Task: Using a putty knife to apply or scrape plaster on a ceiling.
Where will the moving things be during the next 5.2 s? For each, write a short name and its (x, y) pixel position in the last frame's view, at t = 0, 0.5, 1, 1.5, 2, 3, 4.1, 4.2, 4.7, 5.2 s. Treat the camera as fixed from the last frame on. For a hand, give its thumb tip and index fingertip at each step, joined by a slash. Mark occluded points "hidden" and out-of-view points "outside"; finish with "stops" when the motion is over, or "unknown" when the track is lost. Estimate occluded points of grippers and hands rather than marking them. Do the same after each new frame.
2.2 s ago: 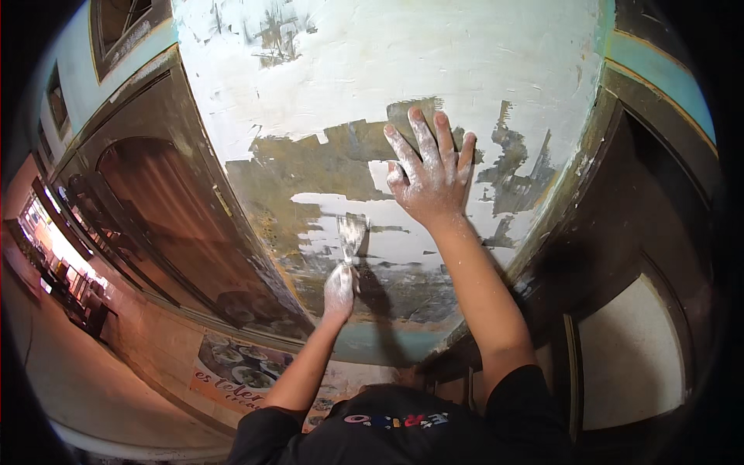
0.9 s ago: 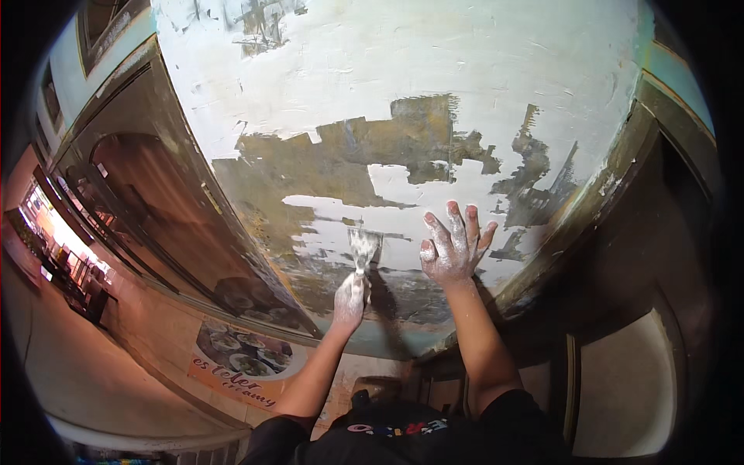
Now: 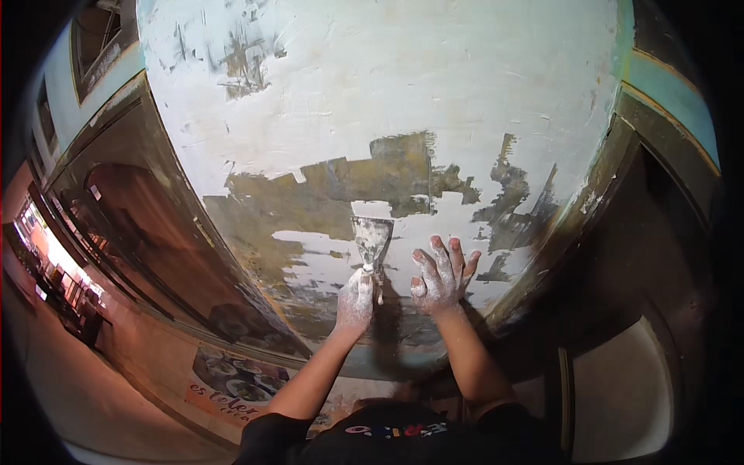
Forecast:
putty knife with yellow handle: (371, 258) (374, 264) (350, 309) (346, 311) (340, 311) (364, 312) (339, 288) (342, 307) (334, 286) (322, 265)
left hand: (367, 277)/(375, 285) (371, 281)/(382, 289) (348, 316)/(353, 319) (343, 321)/(351, 328) (335, 319)/(343, 327) (363, 320)/(370, 328) (338, 303)/(349, 309) (340, 317)/(349, 324) (333, 298)/(343, 305) (319, 282)/(332, 295)
right hand: (417, 274)/(418, 253) (419, 275)/(417, 255) (417, 273)/(415, 253) (419, 272)/(418, 251) (414, 275)/(414, 257) (411, 278)/(420, 256) (399, 253)/(401, 227) (392, 218)/(389, 187) (400, 226)/(395, 203) (397, 227)/(390, 204)

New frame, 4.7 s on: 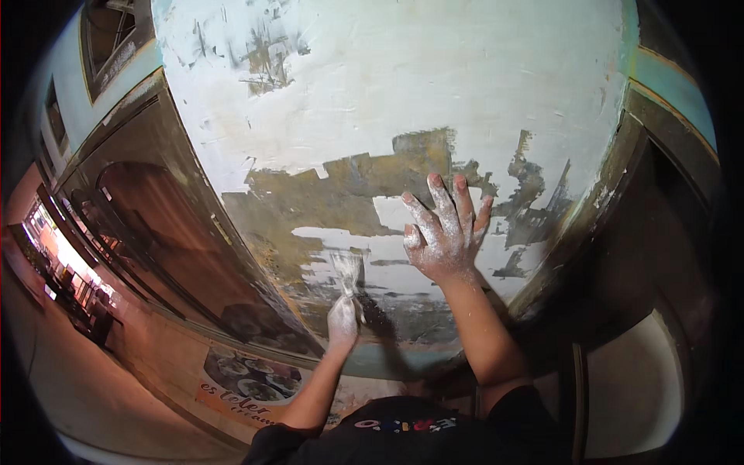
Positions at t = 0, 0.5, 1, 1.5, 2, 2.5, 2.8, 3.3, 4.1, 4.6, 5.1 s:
putty knife with yellow handle: (348, 285) (336, 263) (356, 285) (331, 310) (329, 312) (324, 324) (321, 319) (314, 295) (334, 307) (350, 308) (368, 326)
left hand: (347, 297)/(356, 304) (333, 280)/(346, 293) (354, 299)/(365, 312) (328, 318)/(331, 320) (326, 316)/(331, 324) (321, 322)/(329, 333) (321, 318)/(329, 327) (313, 299)/(319, 308) (335, 310)/(340, 317) (348, 314)/(351, 318) (368, 326)/(371, 335)

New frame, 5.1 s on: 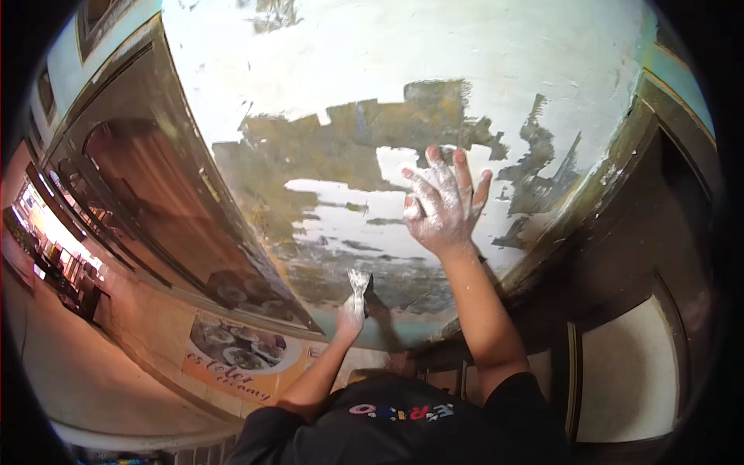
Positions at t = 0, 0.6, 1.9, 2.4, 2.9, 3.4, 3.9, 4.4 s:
putty knife with yellow handle: (359, 292) (376, 281) (386, 278) (317, 267) (299, 280) (291, 277) (278, 254) (274, 270)
left hand: (359, 292)/(362, 302) (378, 286)/(377, 294) (384, 279)/(387, 290) (314, 269)/(320, 276) (298, 279)/(305, 283) (287, 283)/(296, 289) (275, 255)/(287, 271) (272, 274)/(278, 278)
right hand: (417, 194)/(408, 175) (411, 194)/(403, 175) (455, 195)/(457, 168) (369, 177)/(353, 145) (304, 182)/(279, 140) (308, 179)/(285, 142) (312, 182)/(297, 140) (301, 177)/(281, 142)

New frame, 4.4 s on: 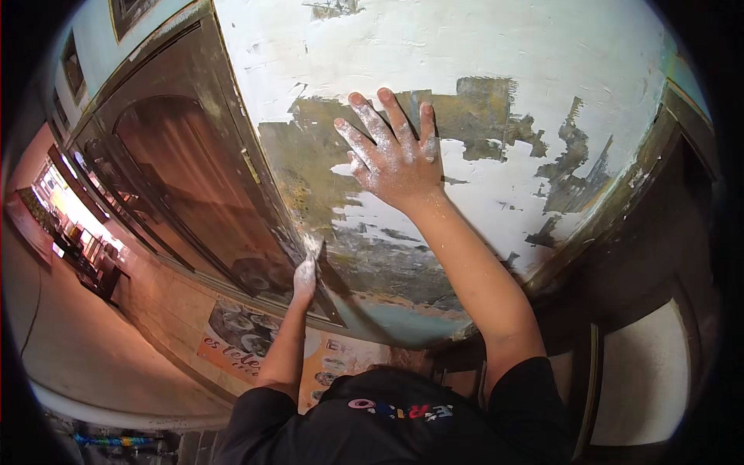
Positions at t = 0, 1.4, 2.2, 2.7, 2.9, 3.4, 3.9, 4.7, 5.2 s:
putty knife with yellow handle: (312, 256) (322, 243) (339, 272) (333, 277) (333, 269) (331, 272) (364, 268) (381, 288) (370, 265)
left hand: (310, 260)/(315, 265) (323, 246)/(329, 257) (337, 272)/(343, 283) (330, 276)/(335, 284) (331, 269)/(336, 275) (331, 271)/(338, 284) (363, 267)/(368, 281) (381, 283)/(387, 299) (368, 264)/(377, 282)
right hand: (357, 163)/(341, 127) (366, 159)/(357, 133) (368, 161)/(359, 139) (362, 165)/(359, 137) (365, 168)/(361, 139) (366, 167)/(362, 141) (371, 163)/(364, 144) (367, 178)/(360, 153) (421, 141)/(419, 108)

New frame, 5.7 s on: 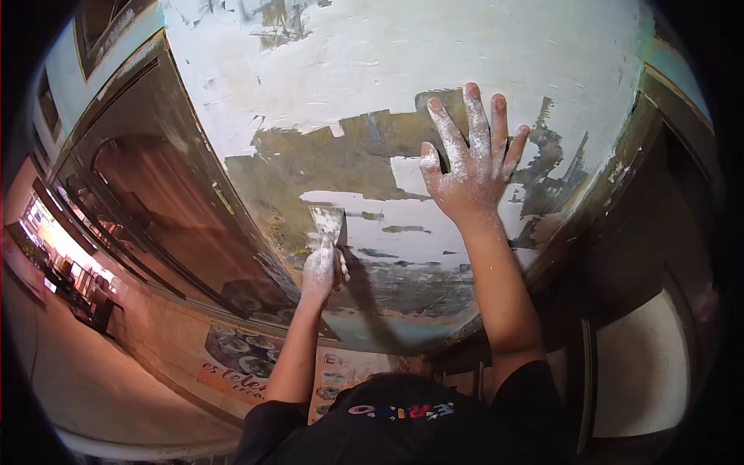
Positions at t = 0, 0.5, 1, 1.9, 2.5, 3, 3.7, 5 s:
putty knife with yellow handle: (329, 237) (330, 224) (339, 239) (342, 224) (353, 232) (344, 236) (348, 269) (326, 270)
left hand: (325, 242)/(341, 260) (327, 230)/(343, 252) (333, 242)/(348, 264) (340, 229)/(353, 253) (348, 236)/(364, 257) (342, 242)/(355, 259) (345, 268)/(358, 286) (322, 266)/(337, 285)
right hand: (434, 148)/(434, 109) (433, 156)/(429, 118) (424, 167)/(420, 134) (423, 174)/(419, 142) (423, 181)/(417, 149) (423, 188)/(418, 159) (420, 190)/(414, 165) (419, 192)/(413, 165)

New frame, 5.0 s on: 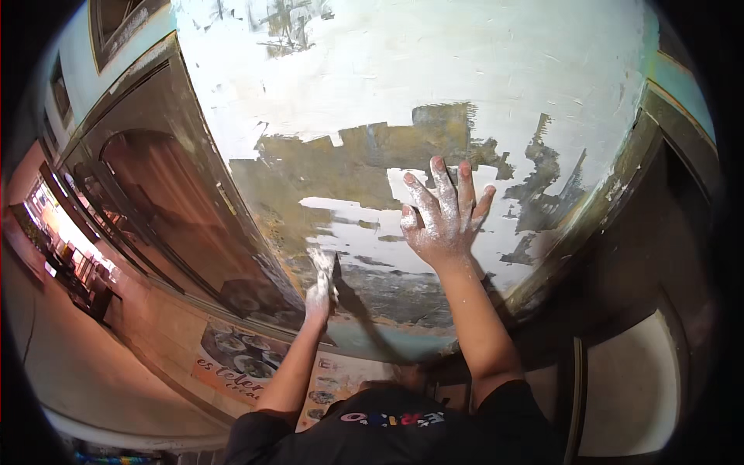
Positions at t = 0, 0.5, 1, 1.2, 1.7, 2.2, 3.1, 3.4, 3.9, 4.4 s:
putty knife with yellow handle: (324, 274) (311, 257) (328, 247) (344, 286) (354, 282) (358, 259) (382, 279) (413, 259) (401, 246) (407, 216)
left hand: (321, 271)/(334, 290) (307, 258)/(321, 274) (325, 253)/(336, 269) (342, 286)/(355, 299) (354, 283)/(364, 300) (356, 259)/(369, 278) (368, 274)/(377, 276) (360, 317)/(350, 308) (318, 197)/(318, 170) (321, 201)/(323, 172)
right hand: (417, 204)/(412, 177) (415, 210)/(412, 183) (414, 211)/(409, 188) (412, 213)/(407, 190) (410, 217)/(404, 196) (406, 228)/(402, 202) (385, 288)/(386, 280) (412, 269)/(407, 276) (402, 252)/(388, 260) (408, 227)/(391, 242)

